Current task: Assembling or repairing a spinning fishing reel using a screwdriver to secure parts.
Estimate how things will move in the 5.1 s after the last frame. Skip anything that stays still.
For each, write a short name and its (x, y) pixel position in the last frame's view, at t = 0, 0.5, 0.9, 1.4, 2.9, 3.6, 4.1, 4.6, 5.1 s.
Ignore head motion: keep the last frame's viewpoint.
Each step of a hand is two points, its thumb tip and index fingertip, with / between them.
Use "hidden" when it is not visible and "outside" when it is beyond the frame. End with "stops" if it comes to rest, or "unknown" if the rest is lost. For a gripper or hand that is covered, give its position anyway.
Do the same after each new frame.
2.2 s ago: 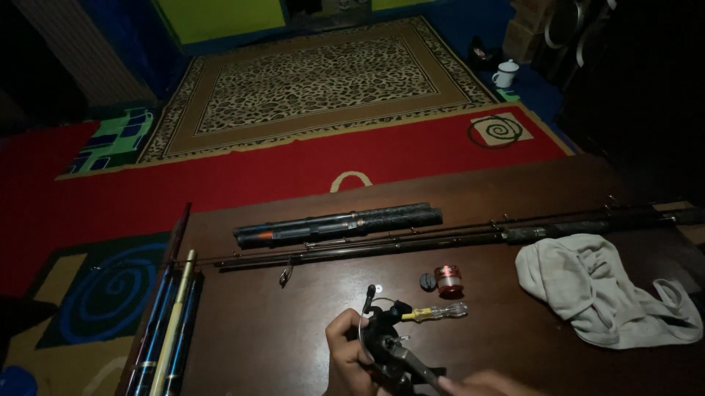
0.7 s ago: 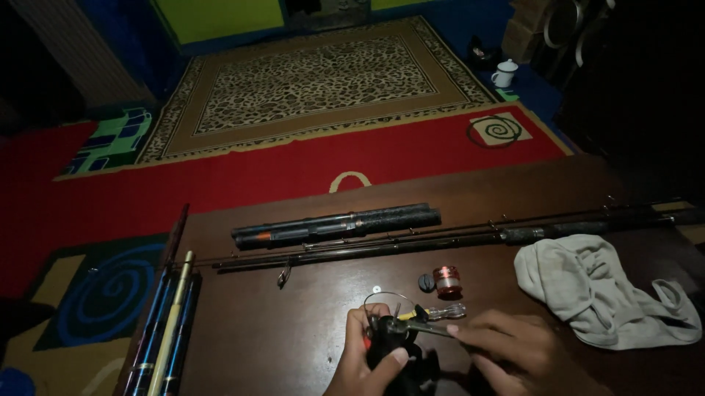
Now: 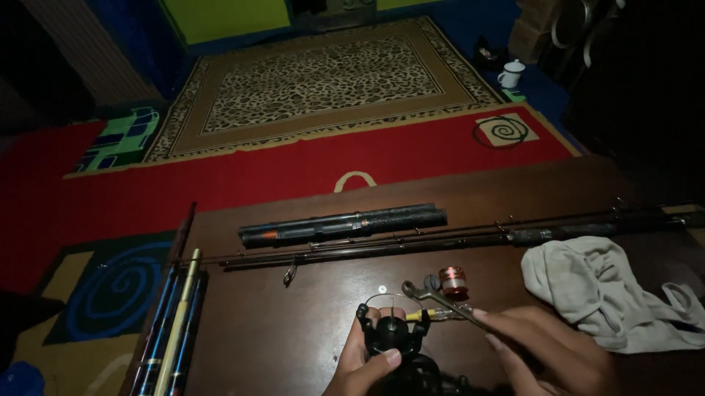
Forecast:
black spinning reel body: (397, 350) (398, 347) (399, 346) (395, 346) (384, 337) (385, 348) (389, 345) (327, 299) (333, 283)
metal ring wrench: (454, 308) (435, 301) (428, 310) (436, 303) (428, 357) (432, 356) (444, 339) (442, 345) (417, 338)
left hand: (391, 360)/(386, 322) (396, 353)/(392, 309) (398, 352)/(392, 308) (397, 348)/(389, 307) (391, 348)/(370, 338) (399, 364)/(383, 332) (403, 359)/(375, 334) (312, 290)/(338, 271) (318, 264)/(342, 261)
right hand: (494, 346)/(477, 314) (484, 344)/(457, 305) (479, 348)/(450, 315) (493, 348)/(463, 315) (464, 392)/(452, 381) (482, 387)/(457, 365) (502, 377)/(467, 343) (482, 365)/(456, 340) (447, 343)/(437, 333)

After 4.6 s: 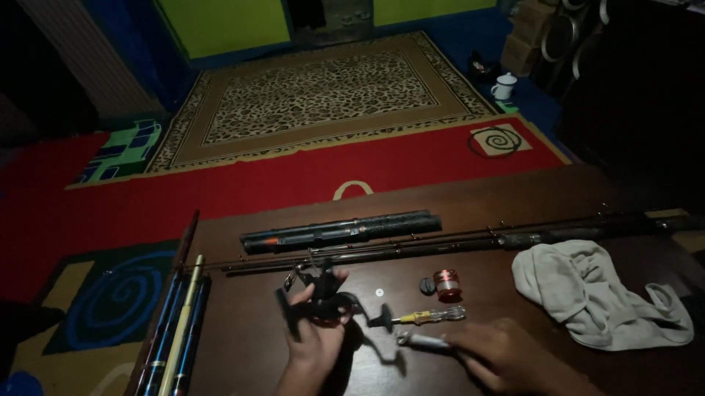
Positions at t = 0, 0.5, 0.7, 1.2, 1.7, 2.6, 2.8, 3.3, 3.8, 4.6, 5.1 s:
black spinning reel body: (324, 299) (330, 284) (326, 284) (325, 300) (378, 332) (415, 358) (415, 358) (415, 361) (415, 357) (413, 354) (410, 352)
metal ring wrench: (434, 343) (410, 335) (381, 332) stops
small white washer: (379, 291) (379, 291) (384, 289) (397, 283) (412, 276) (423, 314) (424, 315) (427, 322) hidden hidden hidden
red metal spool: (447, 286) (447, 286) (447, 286) (447, 286) (447, 286) (447, 286) (447, 286) (447, 286) (447, 286) (443, 276) (441, 300)
left hand: (309, 290)/(334, 273) (315, 265)/(338, 263) (325, 278)/(339, 264) (326, 299)/(332, 270) (384, 334)/(379, 301) (418, 365)/(421, 334) (419, 367)/(421, 335) (421, 372)/(425, 338) (423, 367)/(425, 335) (417, 362)/(417, 331) (416, 359)/(417, 330)
right hand: (472, 362)/(447, 338) (438, 340)/(428, 330) (417, 301)/(404, 283) (389, 299)/(379, 281) (417, 287)/(414, 272) (438, 328)/(430, 318) (439, 335)/(431, 324) (435, 338)/(430, 329) (448, 326)/(441, 324) (444, 302)/(437, 259) (444, 329)/(431, 277)

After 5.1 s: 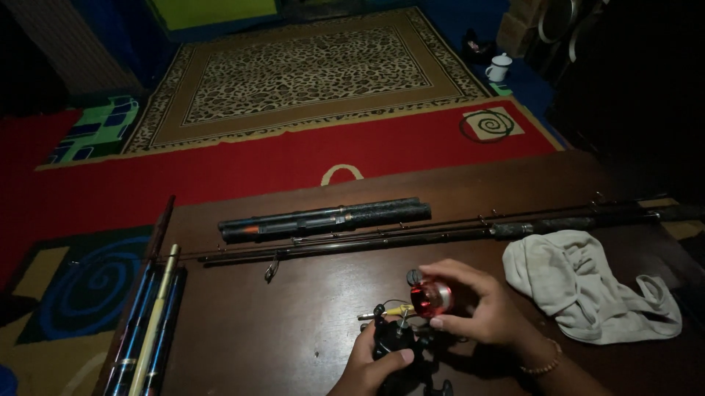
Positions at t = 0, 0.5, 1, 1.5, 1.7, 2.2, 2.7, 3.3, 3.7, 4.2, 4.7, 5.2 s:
black spinning reel body: (399, 348) (401, 350) (404, 354) (404, 356) (403, 355) (404, 353) (409, 354) stops
red metal spool: (431, 297) (417, 300) (414, 314) (414, 318) (409, 325) stops
black drag knob: (414, 277) (414, 277) (414, 277) (414, 277) (414, 277) (414, 277) (420, 277) (430, 289) (429, 304) (425, 309) (424, 318) (427, 307)
right hand: (434, 326)/(421, 273) (424, 328)/(425, 286) (423, 336)/(410, 301) (423, 341)/(410, 304) (417, 346)/(405, 313) (417, 362)/(403, 337) (433, 287)/(416, 266) (425, 296)/(420, 289) (433, 316)/(431, 306) (432, 308)/(428, 305) (433, 320)/(418, 317) (432, 305)/(426, 306)

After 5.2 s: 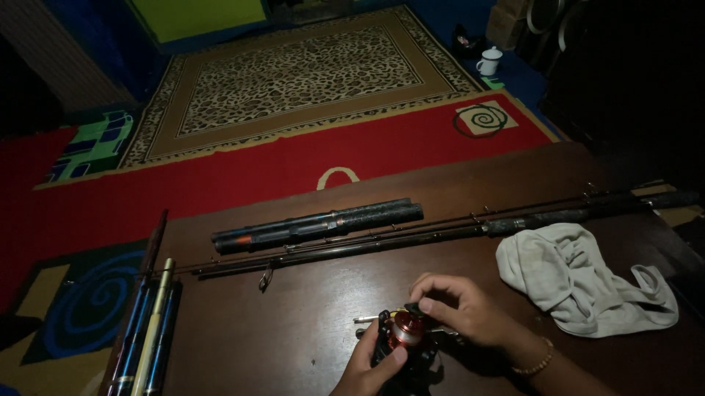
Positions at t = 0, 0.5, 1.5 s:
red metal spool: (407, 330) (406, 332) (422, 346)
black drag knob: (415, 308) (410, 320) (430, 324)
left hand: (402, 352)/(404, 316) (403, 353)/(406, 318) (415, 371)/(423, 326)
right hand: (422, 306)/(416, 307) (420, 318)/(413, 317) (418, 329)/(414, 323)

